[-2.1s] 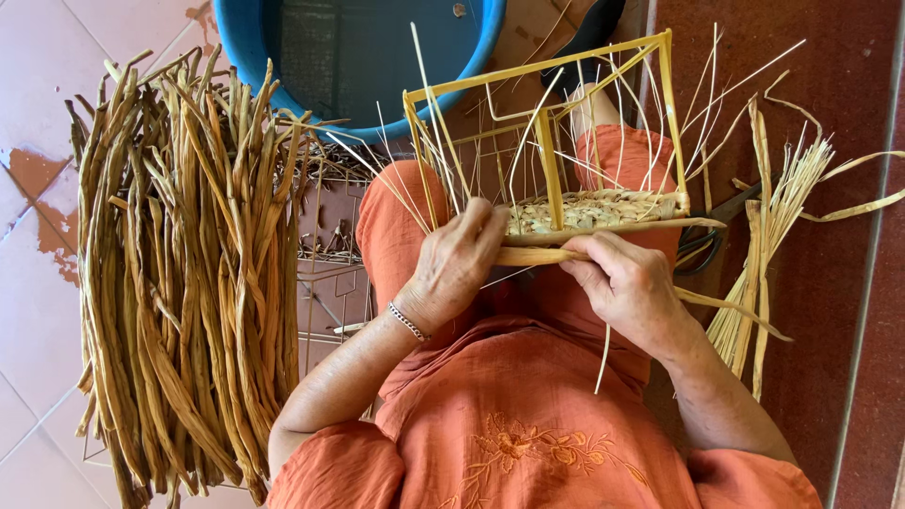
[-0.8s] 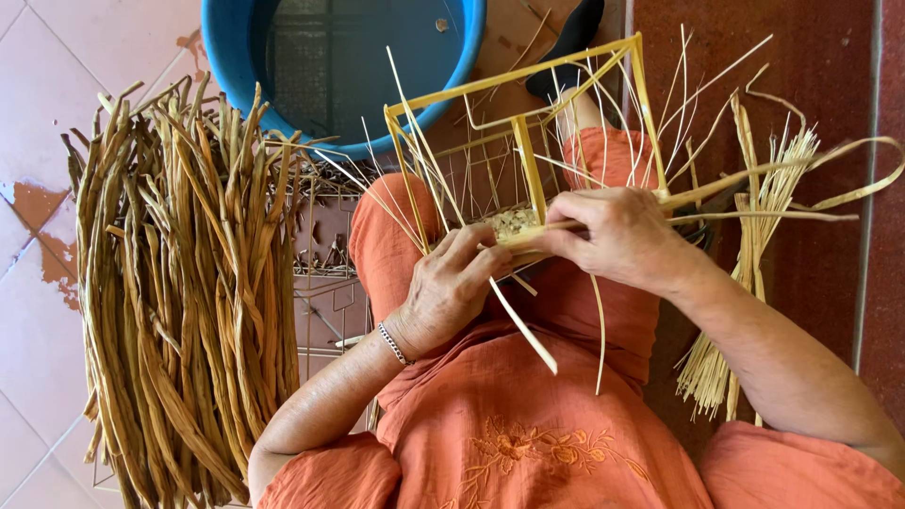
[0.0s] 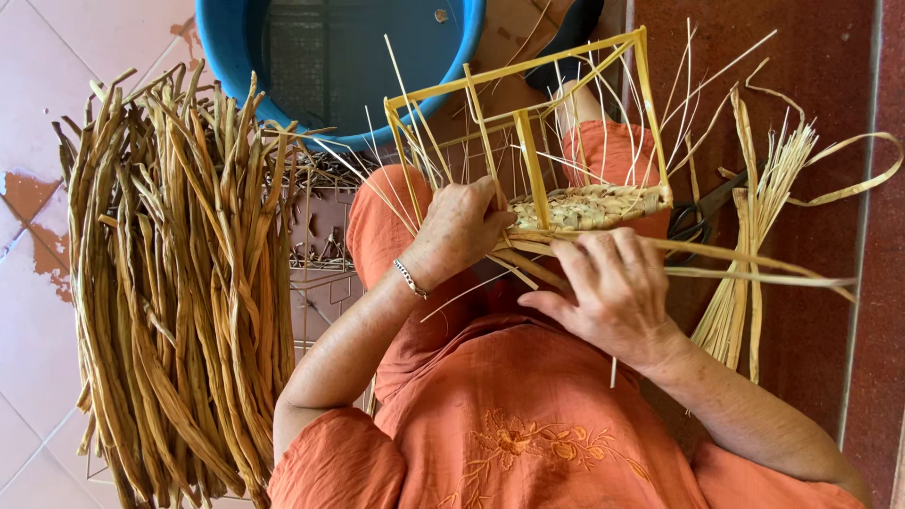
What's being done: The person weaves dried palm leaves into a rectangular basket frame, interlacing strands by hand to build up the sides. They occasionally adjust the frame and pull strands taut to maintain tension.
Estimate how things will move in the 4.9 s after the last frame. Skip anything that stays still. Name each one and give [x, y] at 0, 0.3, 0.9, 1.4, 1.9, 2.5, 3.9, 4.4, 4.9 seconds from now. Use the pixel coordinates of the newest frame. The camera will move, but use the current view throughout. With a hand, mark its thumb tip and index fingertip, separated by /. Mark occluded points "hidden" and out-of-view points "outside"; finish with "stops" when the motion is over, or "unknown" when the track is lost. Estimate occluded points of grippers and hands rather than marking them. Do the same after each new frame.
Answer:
yellow wire basket frame with woven base: [529, 158] [527, 158] [524, 159] [522, 159] [514, 157] [502, 160] [512, 174] [522, 163] [511, 174]
left hand: [513, 214]/[493, 209] [512, 215]/[494, 208] [511, 214]/[492, 211] [490, 223]/[475, 195] [513, 221]/[511, 194] [499, 217]/[493, 198] [498, 274]/[509, 242] [476, 264]/[471, 242] [486, 264]/[475, 233]
right hand: [532, 292]/[569, 245] [518, 313]/[529, 256] [531, 270]/[547, 244] [537, 224]/[528, 213] [550, 194]/[555, 181] [527, 193]/[505, 168] [591, 231]/[589, 269] [609, 220]/[607, 265] [602, 227]/[594, 272]

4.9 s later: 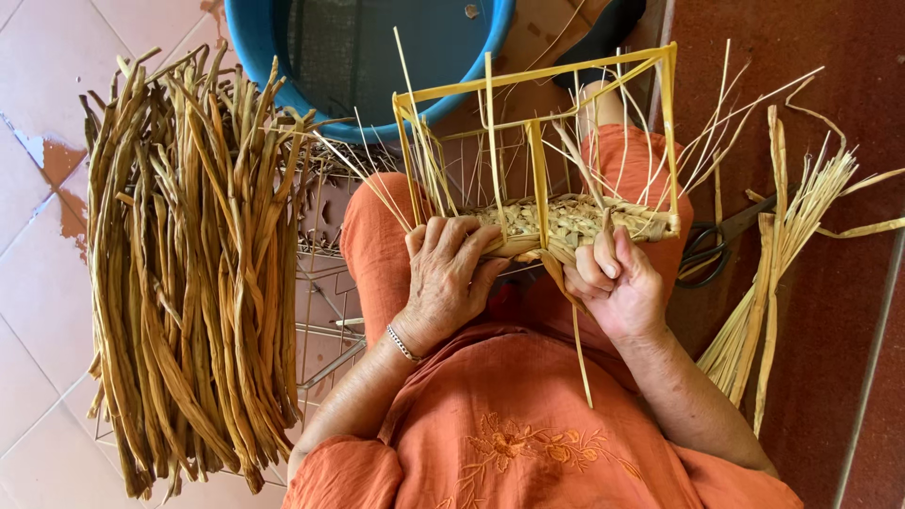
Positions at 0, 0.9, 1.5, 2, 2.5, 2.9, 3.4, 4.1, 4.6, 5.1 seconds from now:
yellow wire basket frame with woven base: [537, 167] [528, 154] [523, 162] [525, 162] [528, 152] [527, 151] [521, 157] [533, 153] stops
left hand: [506, 257]/[497, 225] [521, 253]/[528, 215] [513, 257]/[541, 225] [525, 270]/[543, 226] [541, 248]/[555, 227] [540, 244]/[554, 227] [540, 277]/[538, 267] [564, 263]/[560, 232] [542, 251]/[553, 226] [538, 255]/[548, 229]
right hand: [627, 226]/[616, 272] [640, 261]/[607, 261] [572, 289]/[596, 292] [567, 284]/[583, 259] [593, 259]/[591, 239] [548, 312]/[546, 291] [551, 226]/[547, 215] [568, 251]/[560, 246] [555, 249]/[557, 251] [624, 228]/[632, 223]

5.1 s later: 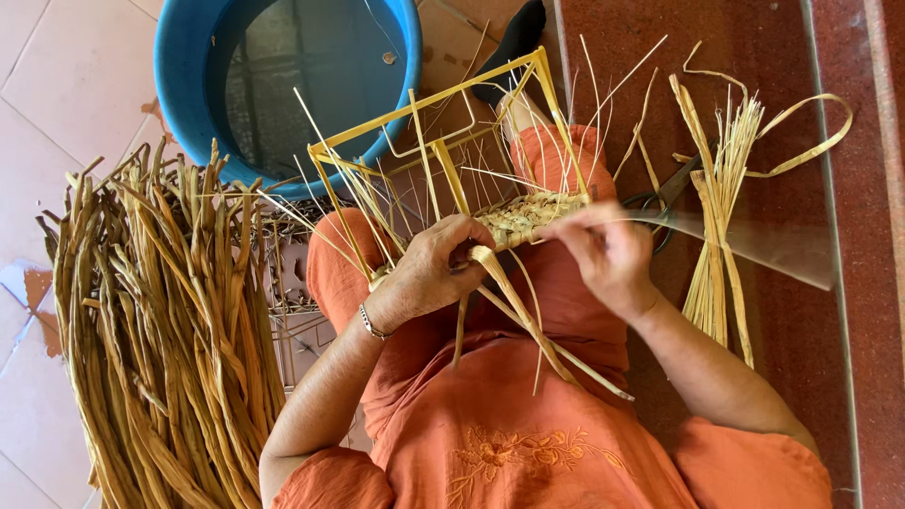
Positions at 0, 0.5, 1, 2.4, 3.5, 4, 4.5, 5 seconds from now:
left hand: [484, 270]/[486, 244] [490, 251]/[485, 234] [506, 234]/[482, 220] [500, 225]/[487, 223] [508, 236]/[499, 219] [530, 247]/[514, 236] [528, 252]/[529, 201] [517, 233]/[513, 226]
right hand: [553, 230]/[560, 223] [508, 176]/[522, 174] [523, 273]/[536, 258] [550, 246]/[521, 261] [567, 224]/[572, 211] [544, 205]/[548, 195] [554, 212]/[552, 214] [557, 218]/[581, 217]

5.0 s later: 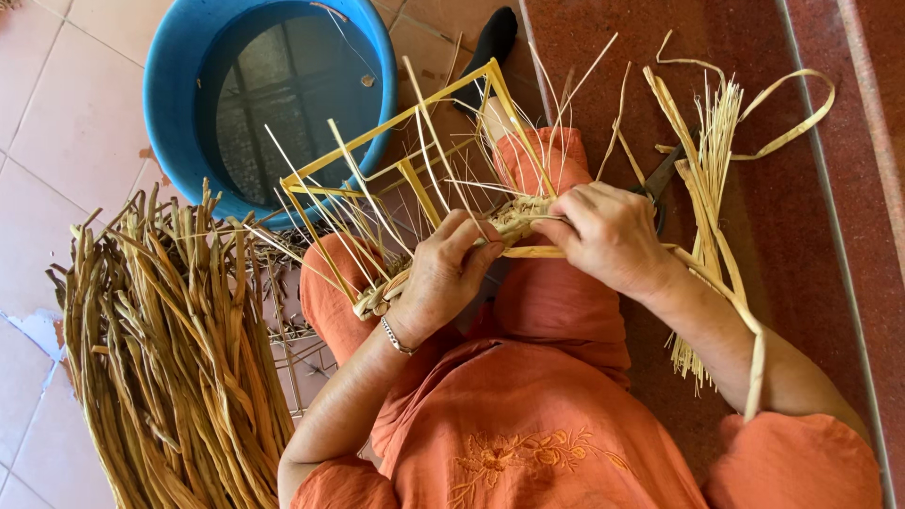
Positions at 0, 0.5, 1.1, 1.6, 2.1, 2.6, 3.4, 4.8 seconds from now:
yellow wire basket frame with woven base: [419, 194] [416, 184] [394, 193] [394, 208] [416, 189] [414, 187] stops
long dried palm leaf strand: [703, 205] [703, 205] [703, 205] [689, 171] [714, 196] [658, 218] [655, 237] [654, 228]
left hand: [493, 241]/[489, 235] [484, 224]/[484, 220] [450, 235]/[445, 224] [463, 257]/[460, 243] [480, 266]/[484, 253] [480, 285]/[488, 266] [486, 232]/[470, 202] [485, 222]/[469, 185]
right hand: [532, 223]/[554, 218] [555, 254]/[575, 246] [699, 228]/[701, 228] [648, 134]/[652, 121] [648, 214]/[668, 211] [503, 254]/[533, 241] [514, 262]/[519, 212] [513, 242]/[510, 226]

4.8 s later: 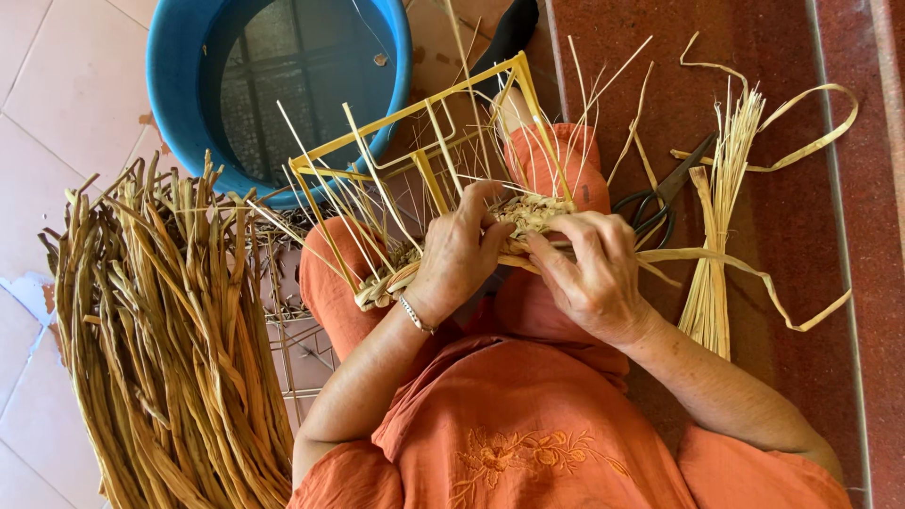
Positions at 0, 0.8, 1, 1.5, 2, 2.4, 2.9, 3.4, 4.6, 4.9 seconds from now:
long dried palm leaf strand: [700, 254] [710, 260] [714, 265] [758, 290] [588, 264] [659, 263] [727, 287] [695, 274] [577, 257] [635, 267]
broad dried palm leaf strand: [711, 247] [711, 247] [711, 247] [711, 247] [711, 247] [711, 247] [711, 247] [730, 244] [770, 209] [778, 174]
left hand: [506, 225]/[492, 187] [510, 251]/[521, 223] [533, 241]/[530, 211] [531, 240]/[526, 221] [540, 243]/[508, 250] [520, 248]/[520, 236] [514, 229]/[506, 220] [498, 233]/[496, 213] [519, 275]/[520, 275] [523, 274]/[530, 260]
right hand: [535, 250]/[534, 234] [554, 223]/[569, 222] [557, 232]/[561, 218] [558, 199]/[548, 194] [537, 183]/[560, 195] [576, 231]/[580, 220] [563, 234]/[591, 237] [672, 210]/[687, 202] [558, 268]/[567, 255] [545, 239]/[569, 225]

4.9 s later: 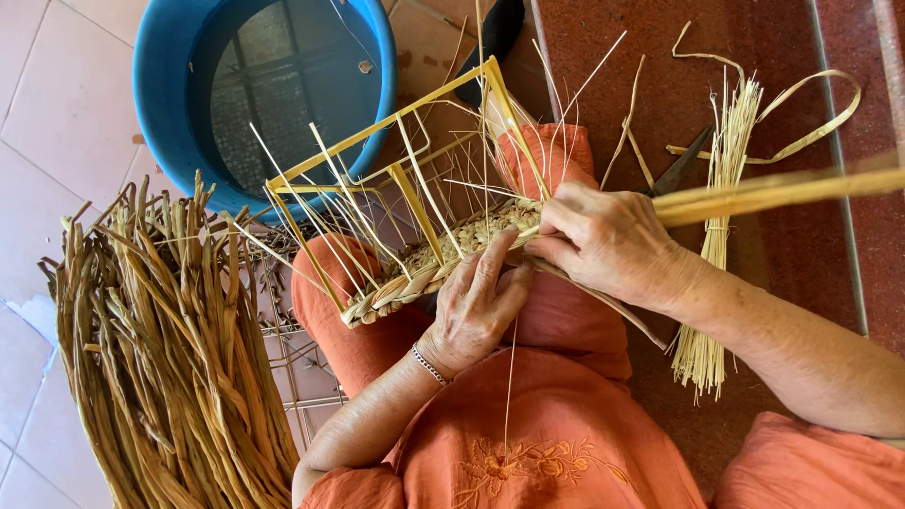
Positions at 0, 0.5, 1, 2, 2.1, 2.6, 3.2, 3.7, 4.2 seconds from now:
yellow wire basket frame with woven base: [413, 198] [409, 206] [411, 202] [406, 212] stops
long dried palm leaf strand: [625, 274] [740, 289] hidden hidden hidden hidden hidden hidden hidden
broad dried palm leaf strand: [749, 198] [750, 227] [712, 176] [738, 162] [729, 124] [683, 86] [642, 104] [644, 90] [638, 100]
left hand: [512, 286]/[518, 272] [504, 228]/[498, 221] [507, 231]/[494, 181] [522, 235]/[513, 217] [516, 223]/[503, 218] [509, 206]/[490, 200] [517, 209]/[509, 219] [522, 221]/[515, 215] [523, 223]/[519, 221]
right hand: [533, 249]/[557, 234] [540, 245]/[548, 235] [582, 241]/[557, 233] [570, 190]/[559, 186] [555, 187]/[545, 182] [544, 206]/[544, 193] [520, 195]/[496, 173] [534, 183]/[521, 187] [533, 201]/[520, 183]

